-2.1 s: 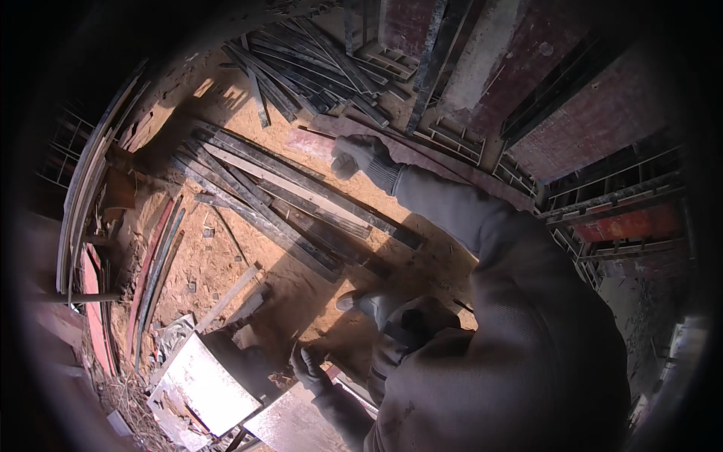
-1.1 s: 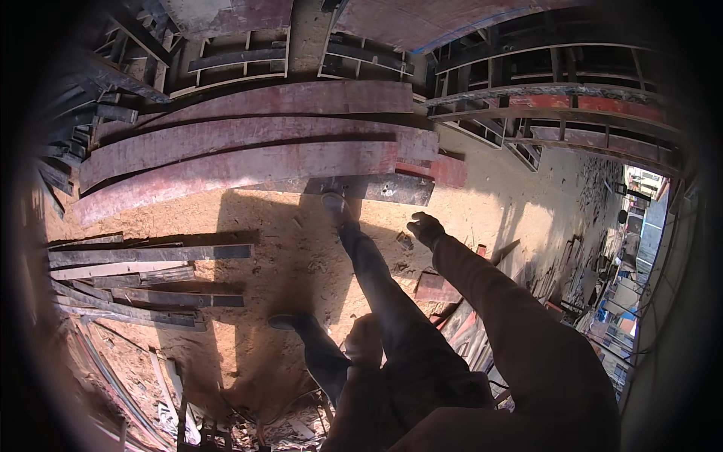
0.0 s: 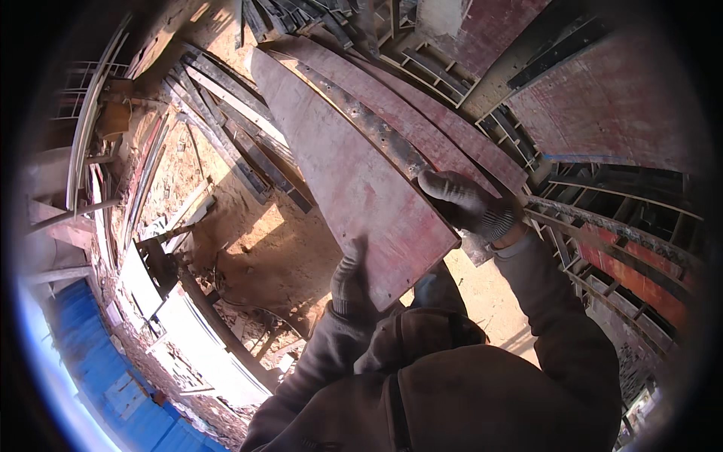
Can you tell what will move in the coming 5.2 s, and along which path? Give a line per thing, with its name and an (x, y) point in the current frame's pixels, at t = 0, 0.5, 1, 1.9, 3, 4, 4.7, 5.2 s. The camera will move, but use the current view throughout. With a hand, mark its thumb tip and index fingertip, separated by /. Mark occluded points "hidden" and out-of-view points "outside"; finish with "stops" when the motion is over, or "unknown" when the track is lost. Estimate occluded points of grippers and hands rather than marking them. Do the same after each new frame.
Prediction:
long reddish plywood plank: (339, 164) (221, 379) (213, 373) (184, 343) (230, 380) (223, 356) (205, 351) (198, 361)
sliding saw table with ruler fence: (209, 345) (209, 345) (209, 345) (209, 345) (209, 345) (218, 358) (195, 358) (187, 365)
left hand: (350, 237)/(378, 226) (241, 417)/(242, 410) (228, 431)/(228, 418) (275, 446)/(277, 443) (212, 402)/(221, 403) (245, 393)/(242, 394) (230, 392)/(224, 395) (215, 393)/(211, 396)
right hand: (424, 173)/(423, 204) (210, 347)/(225, 344) (212, 332)/(217, 326) (157, 322)/(161, 320) (151, 289)/(160, 287) (196, 333)/(196, 327) (205, 362)/(202, 358) (193, 367)/(191, 362)

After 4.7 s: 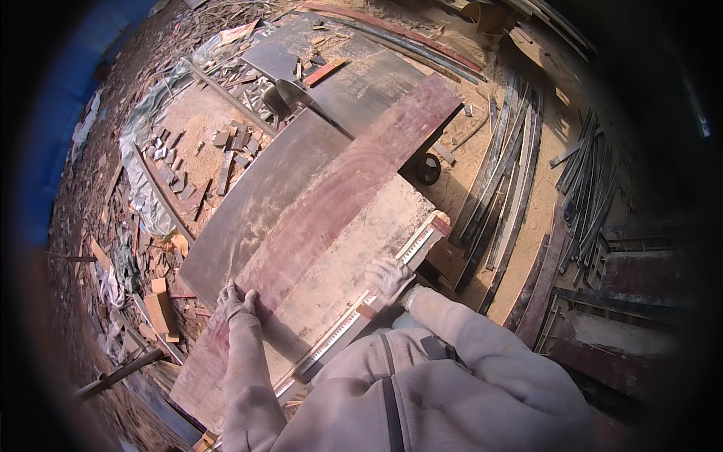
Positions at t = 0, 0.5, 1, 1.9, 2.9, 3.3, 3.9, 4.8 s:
long reddish plywood plank: (311, 226) (260, 197) (238, 205) (332, 353) (334, 371) (351, 400) (375, 334) (391, 302)
sliding saw table with ruler fence: (282, 203) (242, 173) (228, 180) (314, 300) (314, 300) (314, 300) (331, 278) (328, 258)
left hand: (253, 296)/(231, 281) (210, 248)/(194, 236) (204, 242)/(187, 232) (297, 395)/(311, 376) (302, 407)/(289, 403) (326, 416)/(310, 408) (342, 368)/(320, 353) (388, 317)/(366, 299)
right hand: (371, 288)/(371, 278) (308, 236)/(312, 227) (299, 228)/(304, 220) (424, 217)/(439, 230) (506, 187)/(494, 178) (454, 308)/(447, 309) (439, 275)/(439, 278) (460, 180)/(467, 171)

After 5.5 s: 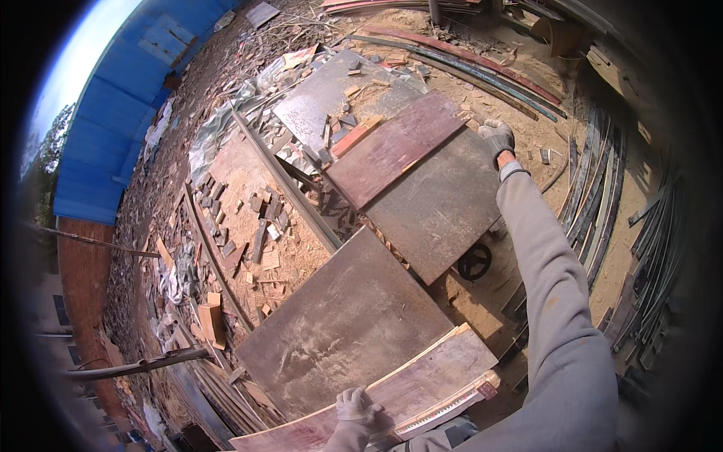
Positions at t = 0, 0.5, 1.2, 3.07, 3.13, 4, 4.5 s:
long reddish plywood plank: (395, 395) (385, 411) (415, 404) hidden hidden outside outside
long worn reddish plywood plank: (542, 448) (542, 448) (542, 448) outside outside hidden outside
short reddish plywood offcut: (395, 148) (402, 150) (308, 328) stops
left hand: (384, 407)/(364, 389) (390, 417)/(370, 397) (392, 398)/(376, 379) outside outside outside outside
right hand: (476, 128)/(483, 123) (466, 115)/(478, 105) (438, 399)/(438, 388) outside outside outside outside

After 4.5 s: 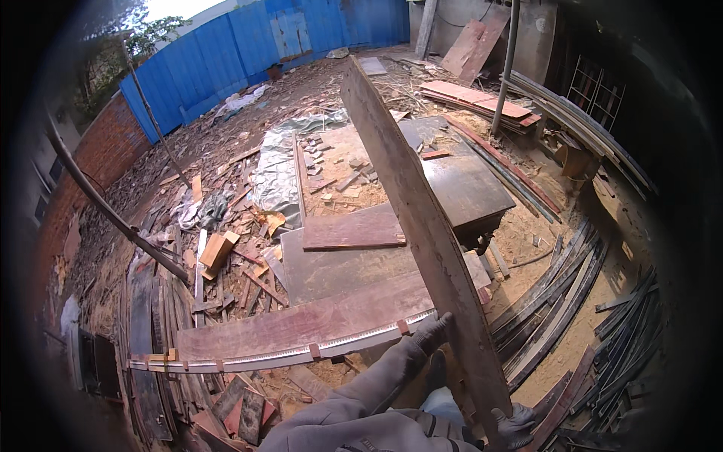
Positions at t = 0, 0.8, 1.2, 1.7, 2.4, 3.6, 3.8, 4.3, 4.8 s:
long worn reddish plywood plank: (427, 232) (363, 311) (349, 318) (409, 276) (453, 251) (513, 259) (522, 277) hidden hidden
long dark red plywood plank: (561, 401) (561, 401) (561, 401) (561, 401) (561, 401) (561, 401) (561, 401) (561, 401) outside
left hand: (448, 314)/(459, 310) (356, 321)/(361, 337) (304, 342)/(311, 364) (406, 287)/(388, 262) (415, 284)/(403, 261) (470, 289)/(459, 277) (496, 333)/(489, 321) outside outside
right hand: (490, 414)/(509, 415) (515, 247)/(523, 244) (455, 260)/(469, 254) (433, 260)/(445, 253) (499, 251)/(509, 251) (494, 418)/(483, 423) outside outside outside

